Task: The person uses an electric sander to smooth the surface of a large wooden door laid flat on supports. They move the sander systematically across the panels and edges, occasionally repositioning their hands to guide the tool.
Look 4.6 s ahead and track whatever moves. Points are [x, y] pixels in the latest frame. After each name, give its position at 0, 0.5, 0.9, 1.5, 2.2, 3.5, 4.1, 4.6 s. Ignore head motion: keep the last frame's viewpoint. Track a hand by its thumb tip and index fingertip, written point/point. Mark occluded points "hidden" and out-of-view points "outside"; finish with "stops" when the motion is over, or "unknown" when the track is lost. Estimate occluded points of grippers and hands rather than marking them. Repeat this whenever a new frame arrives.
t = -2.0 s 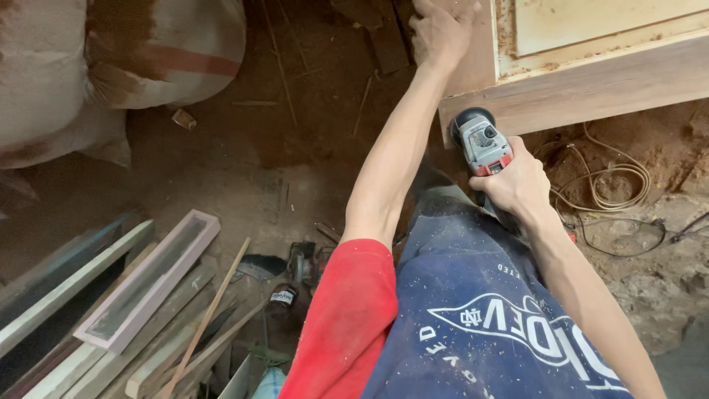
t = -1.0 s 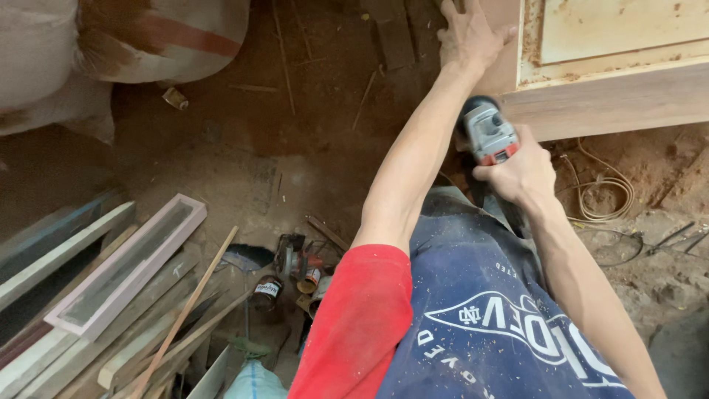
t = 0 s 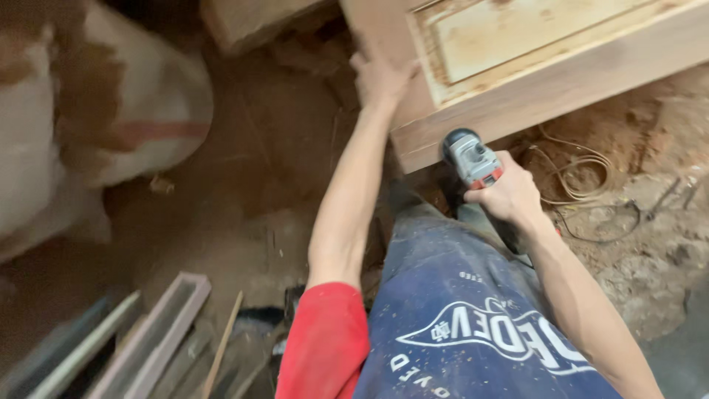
gray and red angle grinder sander: [483, 178] [526, 172] [427, 223] [484, 163] [596, 72] [523, 50] outside outside
left hand: [418, 65]/[361, 27] [352, 139]/[296, 122] [312, 222]/[273, 213] [372, 157]/[350, 131] [466, 109]/[438, 81] [460, 30]/[446, 11] [465, 26]/[445, 9] [467, 23]/[446, 7]
right hand: [469, 195]/[488, 161] [503, 194]/[517, 181] [419, 248]/[434, 216] [469, 183]/[488, 159] [575, 95]/[599, 66] [514, 71]/[538, 36] [579, 19]/outside [580, 6]/outside

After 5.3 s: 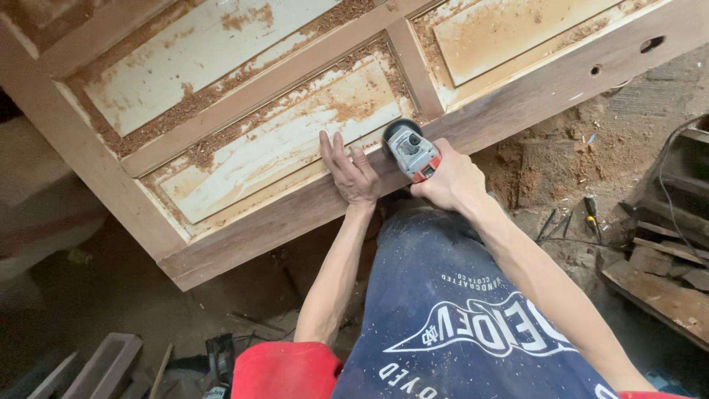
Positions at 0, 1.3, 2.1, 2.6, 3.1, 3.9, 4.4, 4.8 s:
gray and red angle grinder sander: [425, 168] [595, 116] [688, 39] outside [674, 40] outside outside outside
left hand: [356, 149]/[335, 133] [436, 172]/[411, 139] [503, 97]/[464, 76] [503, 91]/[462, 71] [508, 93]/[469, 70] [605, 94]/[563, 74] outside outside
right hand: [414, 189]/[435, 151] [570, 140]/[597, 121] [674, 79]/outside outside [650, 82]/[690, 32] outside outside outside

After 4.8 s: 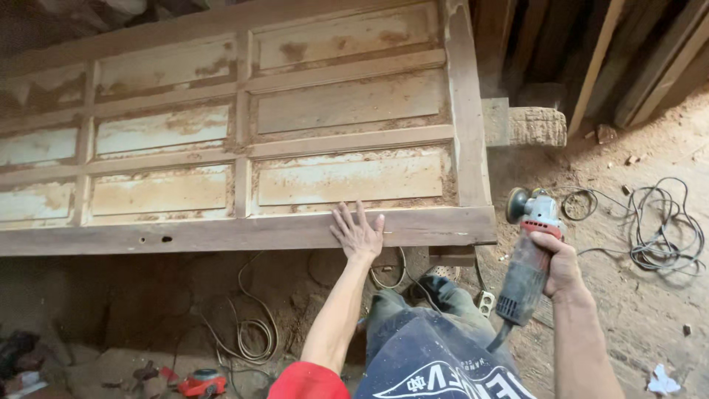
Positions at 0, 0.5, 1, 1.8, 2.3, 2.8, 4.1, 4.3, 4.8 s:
gray and red angle grinder sander: [538, 234] [545, 190] [525, 151] [510, 167] [523, 85] [524, 120] [529, 77] [532, 121] [524, 178]
left hand: [381, 217]/[356, 200] [411, 217]/[370, 237] [410, 215]/[383, 259] [417, 182]/[385, 216] [419, 188]/[391, 222] [413, 190]/[387, 223] [431, 193]/[402, 210] stops
right hand: [536, 236]/[528, 228] [539, 199]/[532, 195] [507, 164]/[495, 155] [530, 183]/[503, 153] [532, 108]/[521, 80] [533, 144]/[518, 115] [539, 100]/[525, 88] [540, 142]/[524, 119] [537, 197]/[513, 168]

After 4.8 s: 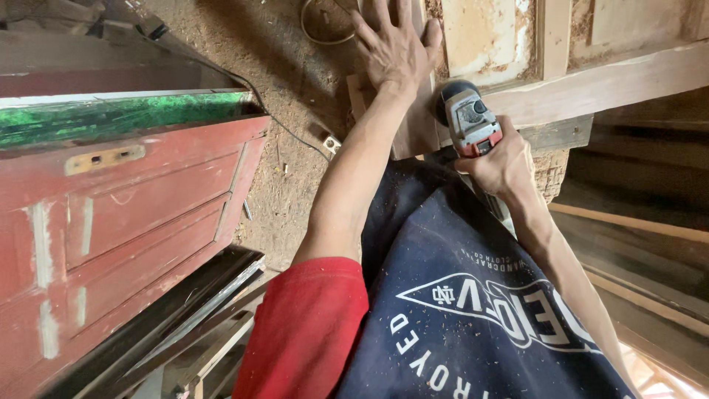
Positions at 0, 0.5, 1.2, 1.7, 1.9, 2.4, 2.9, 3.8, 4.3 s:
gray and red angle grinder sander: [480, 143] [572, 130] [528, 135] [595, 134] [657, 138] [580, 134] outside [699, 120] [686, 141]
left hand: [432, 24]/outside [429, 30]/outside [431, 27]/outside [466, 80]/[459, 21] [470, 81]/[465, 20] [480, 72]/[460, 7] [475, 80]/[444, 15] [471, 76]/[451, 7] [470, 76]/[449, 7]
right hand: [458, 163]/[489, 128] [542, 148]/[571, 122] [503, 157]/[538, 122] [564, 151]/[595, 131] [620, 151]/[638, 141] [565, 153]/[595, 127] [683, 127]/[691, 127] [674, 126]/[677, 128] [661, 151]/[655, 153]

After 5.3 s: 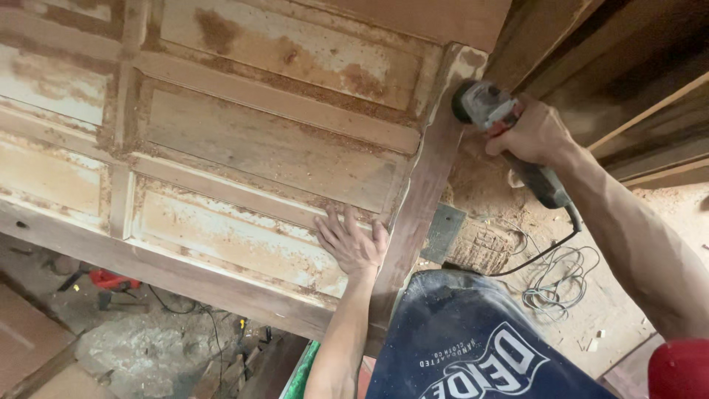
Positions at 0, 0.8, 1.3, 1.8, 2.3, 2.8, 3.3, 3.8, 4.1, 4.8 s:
gray and red angle grinder sander: [504, 119] [509, 65] [511, 47] [476, 136] [535, 51] [537, 42] [499, 130] [535, 45] [539, 21] [512, 119]
left hand: [376, 219]/[347, 203] [385, 218]/[354, 200] [389, 213]/[358, 194] [391, 214]/[360, 196] [391, 213]/[362, 195] [398, 210]/[370, 190] stops
right hand: [492, 146]/[511, 121] [485, 94]/[496, 80] [487, 75]/[498, 58] [466, 162]/[481, 124] [518, 79]/[521, 64] [518, 71]/[525, 55] [484, 160]/[493, 130] [522, 75]/[530, 45] [524, 55]/[528, 32] [500, 153]/[508, 116]

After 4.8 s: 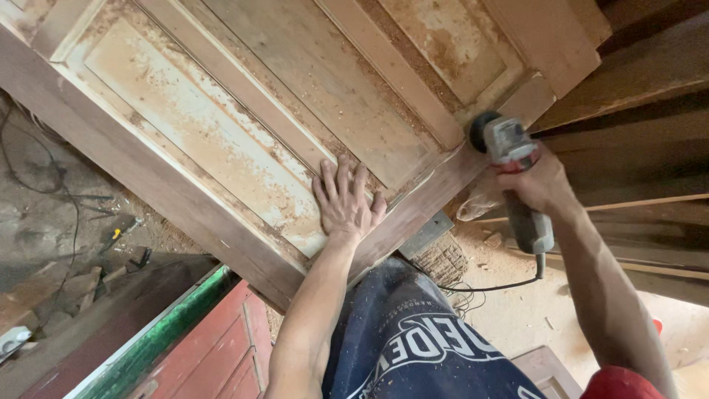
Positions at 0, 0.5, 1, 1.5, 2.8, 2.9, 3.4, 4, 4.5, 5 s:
gray and red angle grinder sander: [517, 162] [460, 209] [529, 158] [578, 110] [544, 106] [534, 117] [450, 180] [486, 176] [473, 189] [510, 147]
left hand: [378, 194]/[358, 163] [374, 192]/[359, 161] [378, 190]/[362, 159] [379, 183]/[365, 153] [356, 180]/[338, 153] [357, 180]/[340, 152] [364, 171]/[345, 143] [365, 169]/[353, 138] [378, 165]/[366, 131] [381, 164]/[367, 131]
right hand: [494, 185]/[512, 158] [445, 230]/[462, 186] [505, 180]/[510, 161] [555, 127]/[569, 112] [518, 124]/[537, 120] [513, 134]/[530, 119] [452, 201]/[462, 167] [462, 198]/[483, 177] [458, 203]/[475, 176] [488, 168]/[501, 147]

